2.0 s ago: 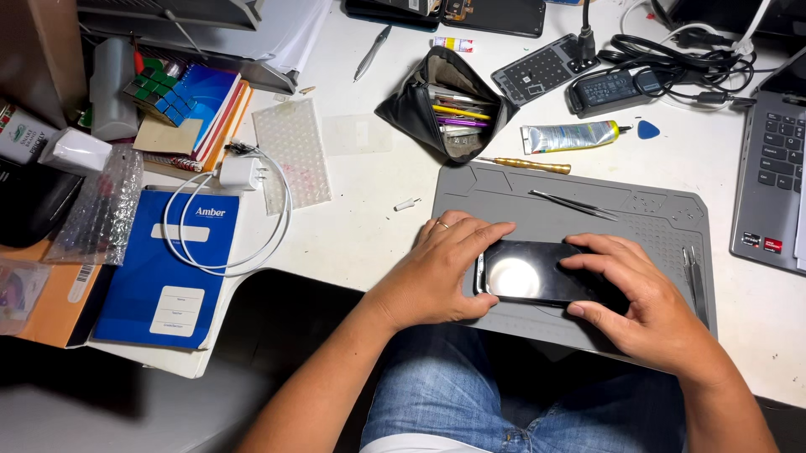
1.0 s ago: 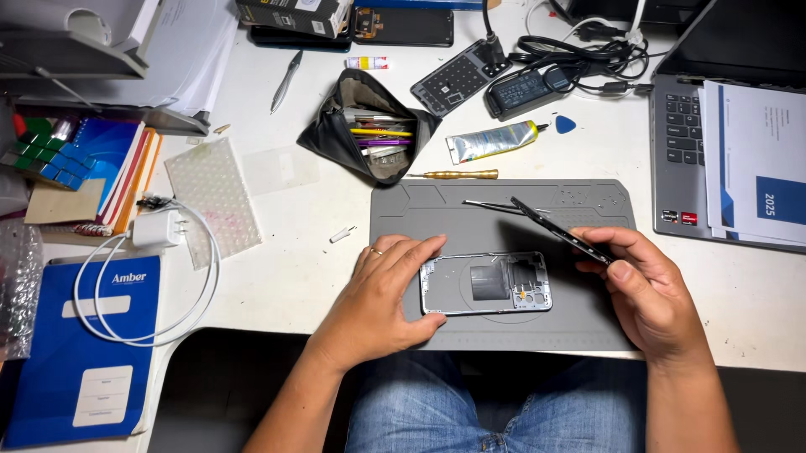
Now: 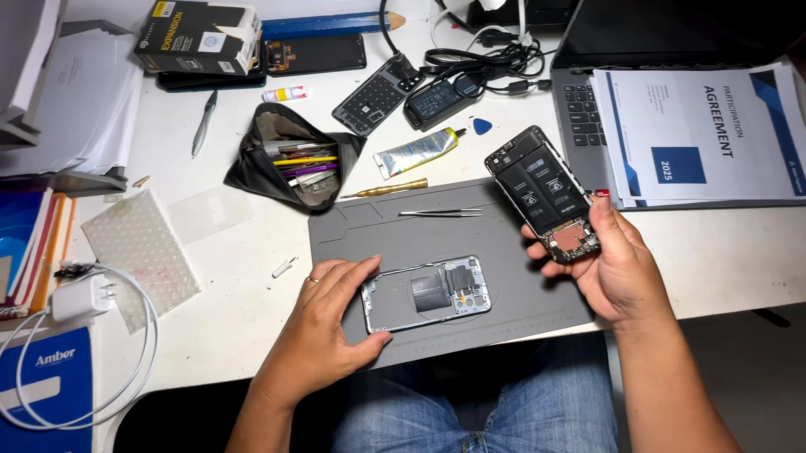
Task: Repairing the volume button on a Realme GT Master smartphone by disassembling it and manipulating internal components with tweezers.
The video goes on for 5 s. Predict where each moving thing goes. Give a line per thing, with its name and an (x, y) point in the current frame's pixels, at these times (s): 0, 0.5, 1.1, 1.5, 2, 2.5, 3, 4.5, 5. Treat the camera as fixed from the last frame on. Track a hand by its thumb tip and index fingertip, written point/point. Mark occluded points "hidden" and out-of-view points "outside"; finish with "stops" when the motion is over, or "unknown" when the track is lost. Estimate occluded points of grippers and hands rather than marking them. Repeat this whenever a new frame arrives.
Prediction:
black smartphone body with screen and exposed battery: (544, 195) (552, 190) (655, 160) (646, 168) (647, 172) (640, 175) stops
left hand: (385, 335)/(377, 261) (386, 336)/(378, 261) (390, 331)/(385, 263) (391, 329)/(386, 262) (390, 332)/(382, 263) (384, 330)/(377, 258) (383, 327)/(375, 258) (382, 311)/(367, 258) (384, 313)/(368, 259)
right hand: (597, 197)/(545, 206) (598, 192)/(543, 197) (697, 166)/(683, 167) (679, 181)/(687, 170) (670, 203)/(676, 191) (466, 238)/(458, 234) (483, 243)/(475, 237) (439, 248)/(440, 248) (536, 220)/(528, 214)

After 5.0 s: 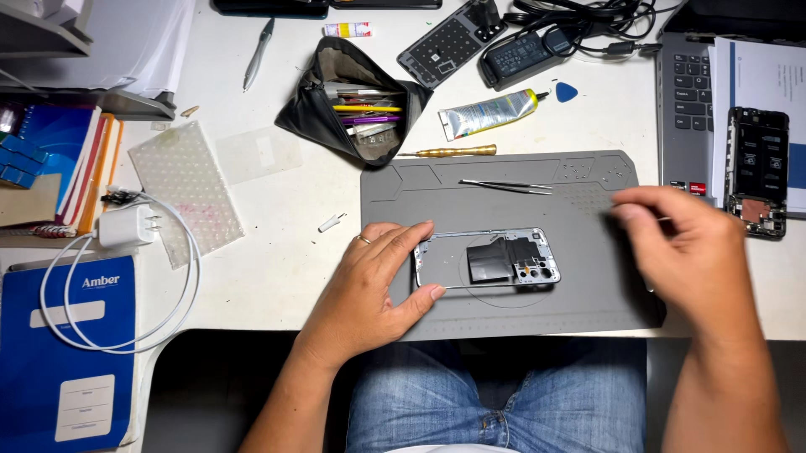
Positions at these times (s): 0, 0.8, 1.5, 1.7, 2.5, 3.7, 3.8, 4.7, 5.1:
metal tweezers with wide flat handle: (652, 243) (682, 233) (555, 229) (544, 230) (559, 251) (565, 326) (566, 326) (557, 293) (566, 306)
tiny thin volume button piece: hidden hidden hidden hidden hidden (509, 278) (510, 279) (521, 292) (526, 298)
left hand: (440, 289)/(430, 228) (440, 295)/(430, 232) (440, 297)/(433, 233) (439, 297)/(433, 231) (440, 303)/(436, 232) (499, 274)/(505, 287) (499, 276)/(505, 289) (514, 290)/(520, 297) (519, 299)/(523, 309)
right hand: (625, 209)/(615, 201) (689, 221)/(674, 199) (533, 243)/(536, 227) (526, 240)/(526, 230) (530, 250)/(535, 248) (550, 317)/(548, 317) (550, 316)/(548, 318) (535, 301)/(524, 296) (539, 302)/(532, 304)

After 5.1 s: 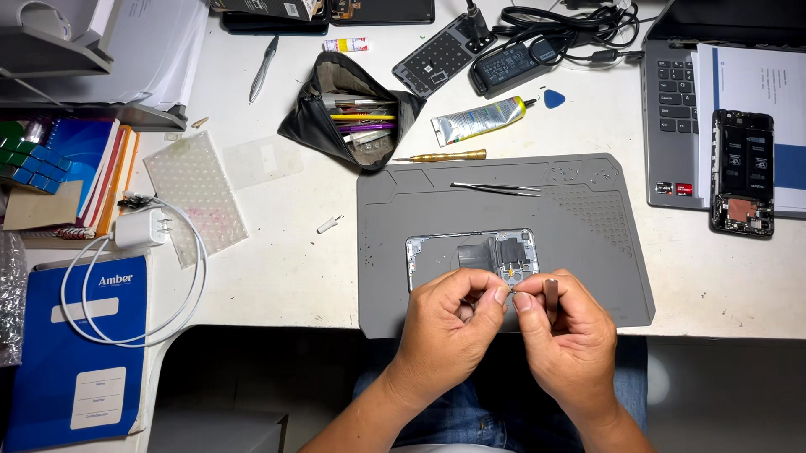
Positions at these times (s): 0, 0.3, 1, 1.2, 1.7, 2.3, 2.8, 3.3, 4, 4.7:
right hand: (524, 294)/(517, 296) (525, 294)/(520, 305) (525, 302)/(525, 310) (527, 303)/(526, 311) (527, 303)/(527, 315) (527, 301)/(526, 313) (522, 296)/(518, 305) (520, 299)/(517, 300) (521, 301)/(516, 302) (530, 296)/(520, 293)

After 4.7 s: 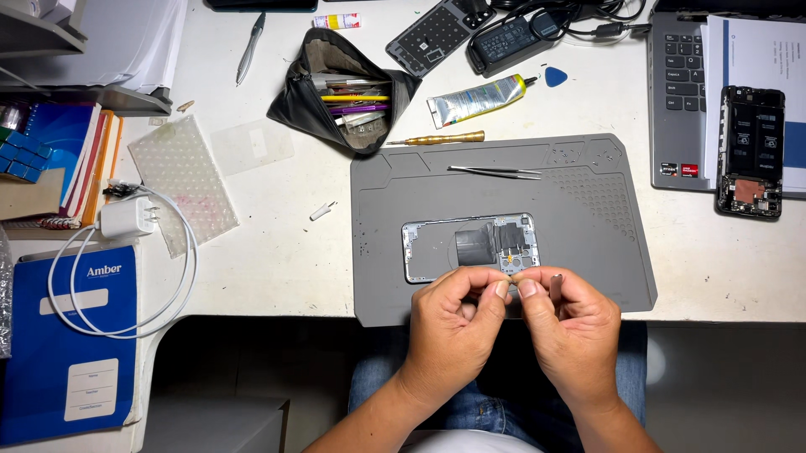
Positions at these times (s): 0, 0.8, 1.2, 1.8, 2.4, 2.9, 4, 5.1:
metal tweezers with wide flat handle: (555, 291) (563, 307) (555, 308) (569, 281) (603, 249) (598, 232) (615, 219) (572, 245)
tiny thin volume button piece: (513, 282) (519, 293) (521, 294) (521, 288) hidden hidden (578, 227) (538, 255)
left hand: (500, 284)/(508, 286) (509, 295)/(516, 295) (506, 295)/(514, 295) (509, 291)/(517, 294) (456, 236)/(464, 237) (455, 194)/(459, 195) (570, 235)/(574, 230) (532, 256)/(534, 268)
right hand: (528, 282)/(517, 279) (529, 294)/(525, 293) (535, 293)/(530, 293) (536, 288)/(535, 297) (576, 258)/(573, 271) (582, 233)/(576, 237) (585, 225)/(581, 223) (540, 260)/(584, 278)

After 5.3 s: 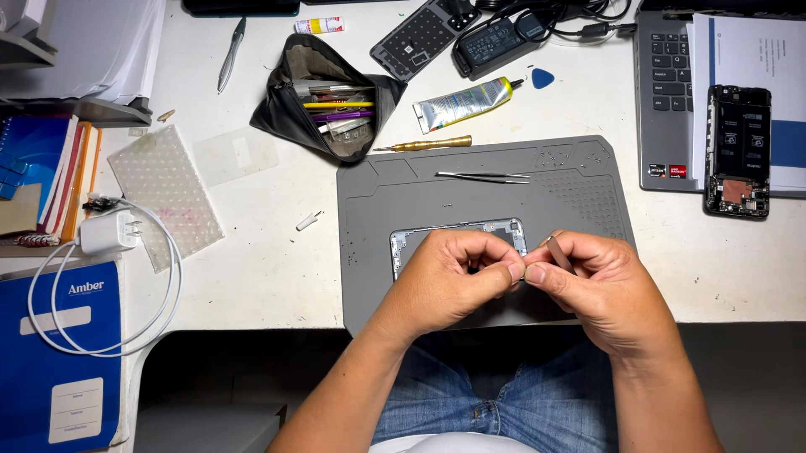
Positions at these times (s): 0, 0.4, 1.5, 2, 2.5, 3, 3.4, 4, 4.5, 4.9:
metal tweezers with wide flat handle: (559, 254) (552, 242) (601, 266) (598, 269) (597, 268) (591, 261) (588, 264) (588, 263) (594, 270) (592, 274)
left hand: (517, 268)/(520, 278) (513, 250)/(518, 263) (519, 245)/(526, 254) (521, 246)/(529, 256) (519, 249)/(530, 263) (526, 259)/(531, 260) (526, 261)/(534, 257) (526, 262)/(531, 256) (533, 265)/(535, 260) (528, 269)/(530, 268)
right hand: (528, 270)/(558, 288) (528, 254)/(539, 272) (564, 262)/(589, 256) (558, 263)/(586, 259) (558, 261)/(583, 260) (568, 257)/(579, 251) (567, 260)/(581, 253) (573, 260)/(582, 253) (577, 264)/(585, 262) (573, 267)/(575, 270)

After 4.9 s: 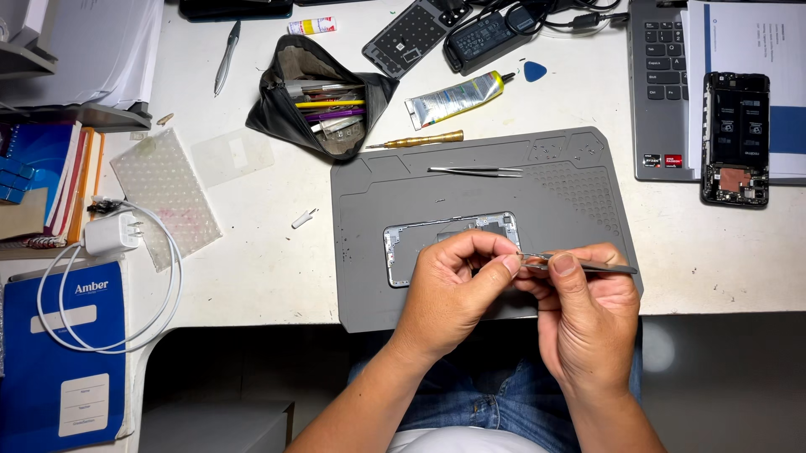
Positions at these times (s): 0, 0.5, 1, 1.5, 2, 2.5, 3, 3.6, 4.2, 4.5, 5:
metal tweezers with wide flat handle: (581, 264) (574, 260) (574, 260) (578, 265) (585, 264) (577, 286) (574, 292) (573, 291) (562, 293) (567, 288) (562, 291)
tiny thin volume button piece: (520, 257) (517, 256) (513, 257) (511, 257) (508, 253) (522, 263) (524, 265) (526, 265) (527, 270) stops
left hand: (516, 260)/(518, 259) (510, 254)/(515, 257) (507, 253)/(513, 258) (503, 255)/(510, 263) (503, 253)/(506, 262) (510, 264)/(515, 271) (515, 270)/(519, 276) (515, 272)/(520, 280) (516, 275)/(519, 281) (516, 275)/(522, 282) (514, 281)/(518, 287)
right hand: (561, 258)/(564, 261) (562, 250)/(560, 259) (554, 253)/(559, 258) (552, 254)/(554, 262) (564, 253)/(566, 256) (533, 267)/(528, 267) (536, 269)/(530, 273) (537, 268)/(530, 275) (537, 273)/(539, 284) (539, 278)/(539, 285) (536, 281)/(537, 289)

